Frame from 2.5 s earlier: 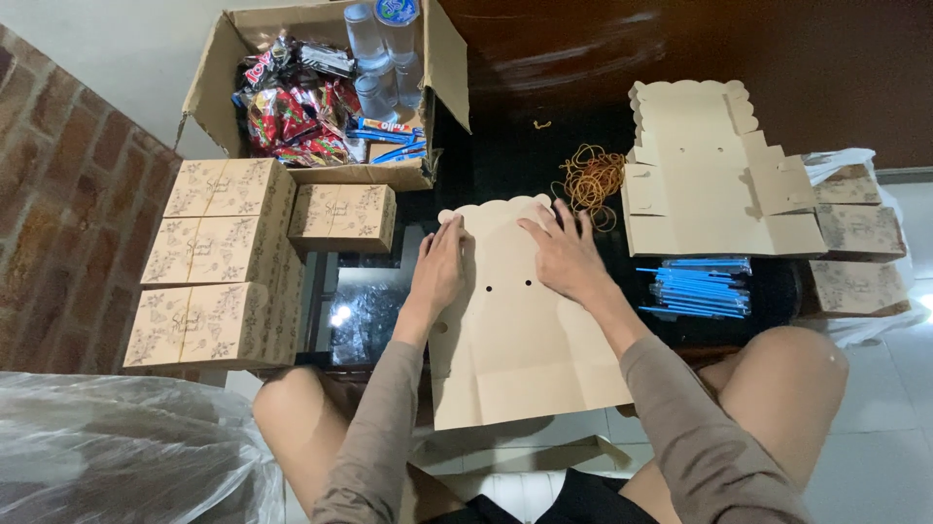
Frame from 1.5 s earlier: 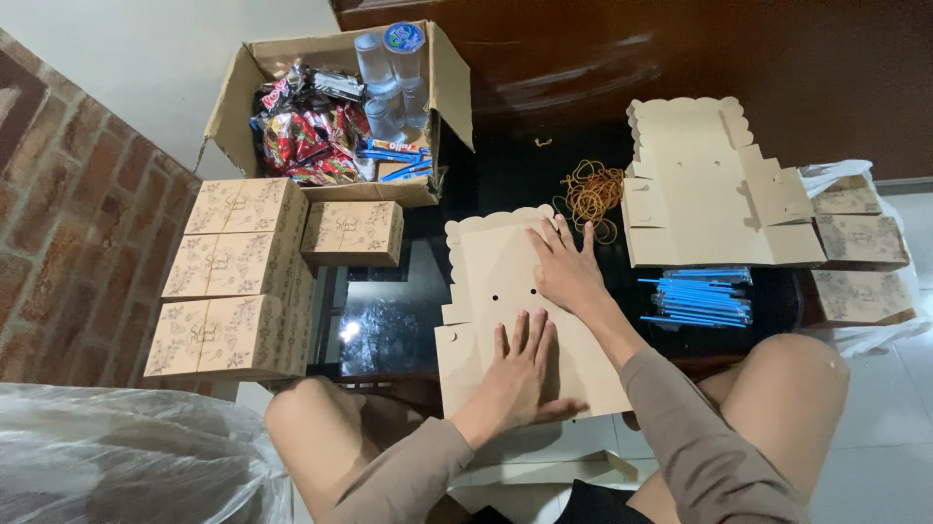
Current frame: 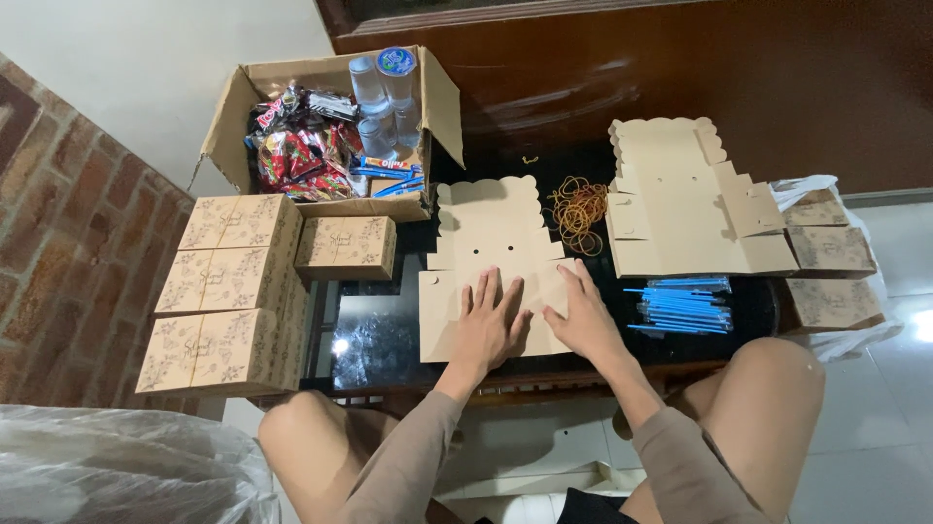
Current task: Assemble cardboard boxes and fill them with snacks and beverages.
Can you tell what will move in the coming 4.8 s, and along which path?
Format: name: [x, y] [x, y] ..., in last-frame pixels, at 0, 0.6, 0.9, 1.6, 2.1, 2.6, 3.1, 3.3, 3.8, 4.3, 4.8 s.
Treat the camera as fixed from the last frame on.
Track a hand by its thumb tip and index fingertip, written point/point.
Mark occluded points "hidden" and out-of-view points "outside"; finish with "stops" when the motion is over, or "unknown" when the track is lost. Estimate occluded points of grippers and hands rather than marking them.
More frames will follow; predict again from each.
left hand: [530, 312]/[521, 279] [528, 311]/[519, 279] [530, 314]/[521, 281] [511, 299]/[514, 279] [517, 315]/[515, 281] stops
right hand: [545, 309]/[561, 270] [563, 290]/[592, 280] [588, 289]/[606, 287] [538, 341]/[536, 325] [524, 367]/[524, 326] [500, 400]/[522, 342] [528, 364]/[542, 320] [570, 333]/[608, 303] [541, 339]/[566, 301] [513, 360]/[530, 316] [528, 326]/[527, 292]

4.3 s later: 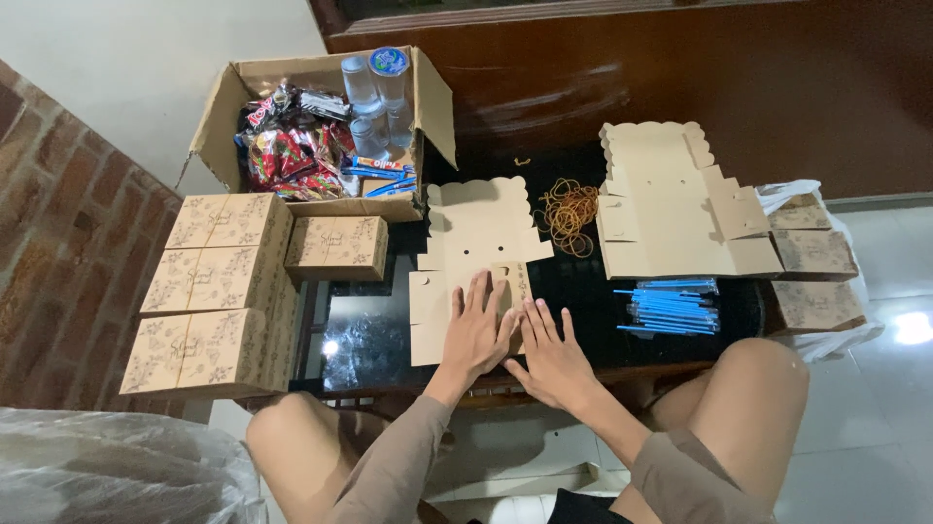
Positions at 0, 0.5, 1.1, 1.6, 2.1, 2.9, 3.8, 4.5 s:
right hand: [504, 362]/[521, 317] [519, 327]/[518, 293] [512, 319]/[516, 288] [514, 318]/[520, 288] [515, 296]/[556, 258] [507, 280]/[510, 248] [515, 334]/[523, 301] [507, 262]/[512, 238]

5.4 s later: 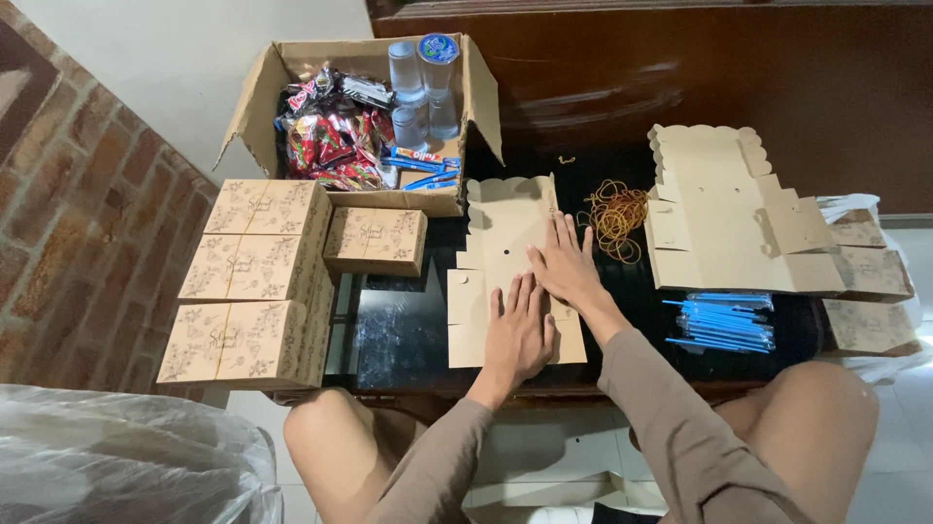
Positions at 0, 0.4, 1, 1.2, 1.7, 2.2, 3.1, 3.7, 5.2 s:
left hand: [551, 319]/[543, 287] [551, 319]/[543, 289] [550, 320]/[543, 289] [551, 319]/[544, 288] [552, 319]/[544, 289] [552, 319]/[545, 289] [487, 291]/[485, 267] [480, 282]/[490, 273] [524, 344]/[492, 295]
right hand: [526, 247]/[548, 221] [524, 221]/[547, 195] [540, 218]/[554, 192] [542, 239]/[557, 212] [545, 281]/[560, 248] [610, 262]/[579, 239] [483, 349]/[481, 298] [541, 299]/[560, 264] [521, 321]/[535, 282]

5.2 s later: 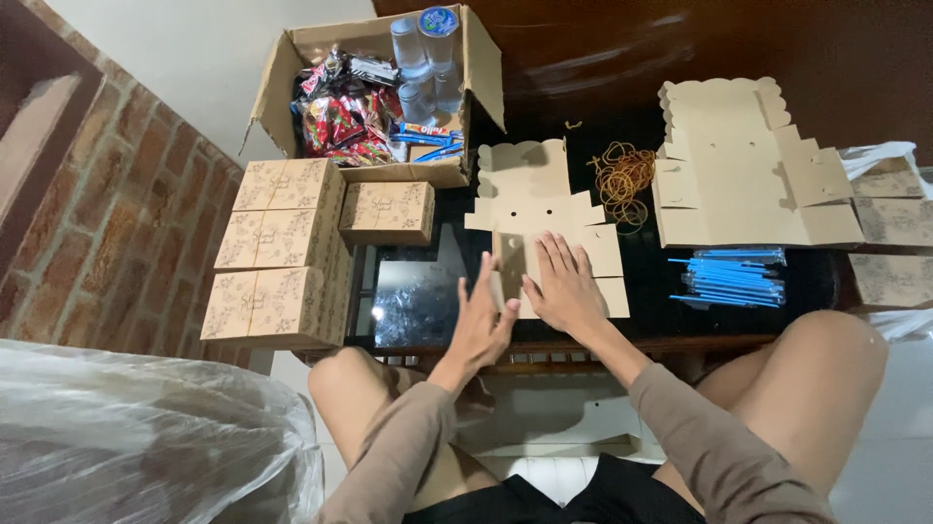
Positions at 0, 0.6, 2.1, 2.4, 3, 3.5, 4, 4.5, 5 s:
flat die-cut kraft box blank: [534, 231] [535, 230] [536, 231] [537, 230] [545, 249] [548, 255] stops
left hand: [519, 297]/[491, 255] [558, 333]/[524, 274] [542, 311]/[506, 265] [543, 371]/[504, 312] [518, 302]/[486, 269] [524, 295]/[503, 262] [532, 280]/[510, 250] [516, 262]/[503, 241] [512, 293]/[505, 266]
right hand: [522, 280]/[537, 244] [522, 280]/[517, 253] [521, 290]/[518, 256] [520, 287]/[519, 254] [535, 308]/[532, 279] [529, 298]/[530, 260] [535, 305]/[521, 255] [528, 292]/[524, 257] [523, 280]/[519, 254]

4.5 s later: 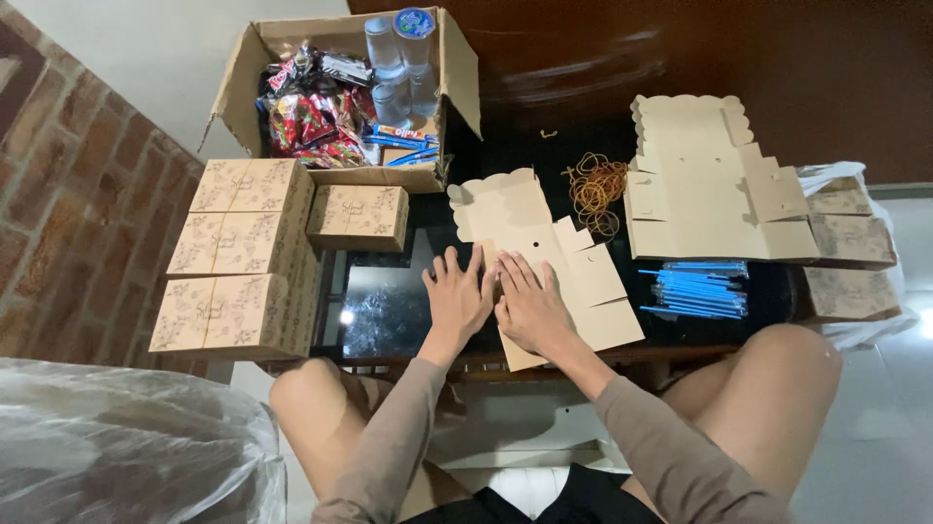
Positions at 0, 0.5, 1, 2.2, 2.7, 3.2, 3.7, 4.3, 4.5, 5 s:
flat die-cut kraft box blank: [528, 263] [526, 264] [534, 276] [546, 275] [547, 279] [547, 277] [540, 265] [522, 253] stops
left hand: [491, 272]/[477, 250] [485, 304]/[479, 276] [475, 285]/[462, 250] [469, 242]/[456, 216] [475, 268]/[468, 242] [560, 381]/[544, 334] [503, 323]/[493, 287] [571, 369]/[552, 325] [571, 361]/[559, 320] [519, 295]/[503, 257]
right hand: [502, 303]/[499, 267] [496, 291]/[494, 264] [504, 304]/[494, 278] [496, 297]/[486, 259] [502, 288]/[488, 257] [520, 277]/[502, 251] [539, 287]/[527, 256] [539, 278]/[525, 249] [547, 280]/[527, 248] [518, 288]/[532, 250]

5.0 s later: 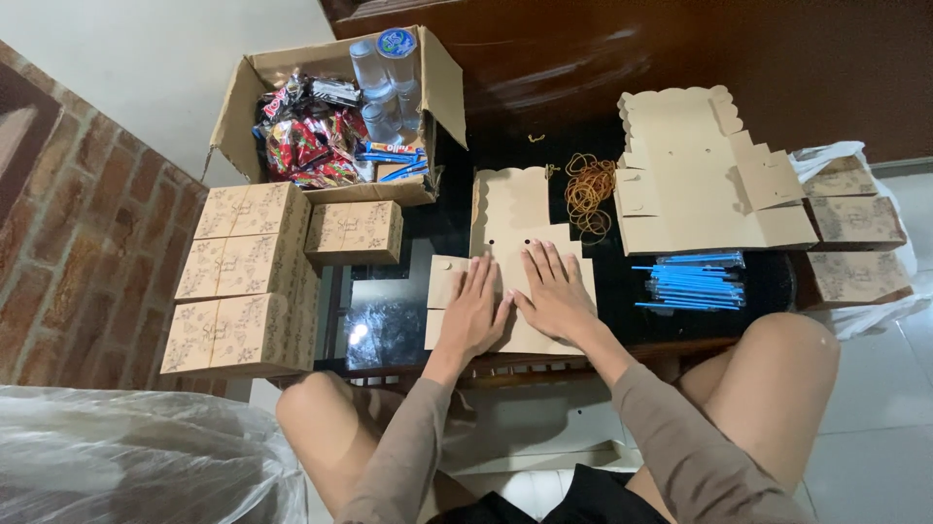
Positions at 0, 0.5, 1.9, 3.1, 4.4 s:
flat die-cut kraft box blank: [510, 259] [510, 260] [496, 259] [489, 267] [489, 266]
left hand: [513, 299]/[496, 262] [532, 355]/[508, 284] [449, 319]/[456, 321] [513, 317]/[522, 325] [538, 305]/[531, 307]
right hand: [511, 292]/[524, 254] [509, 290]/[523, 254] [552, 319]/[556, 308] [569, 312]/[568, 305] [559, 286]/[577, 302]

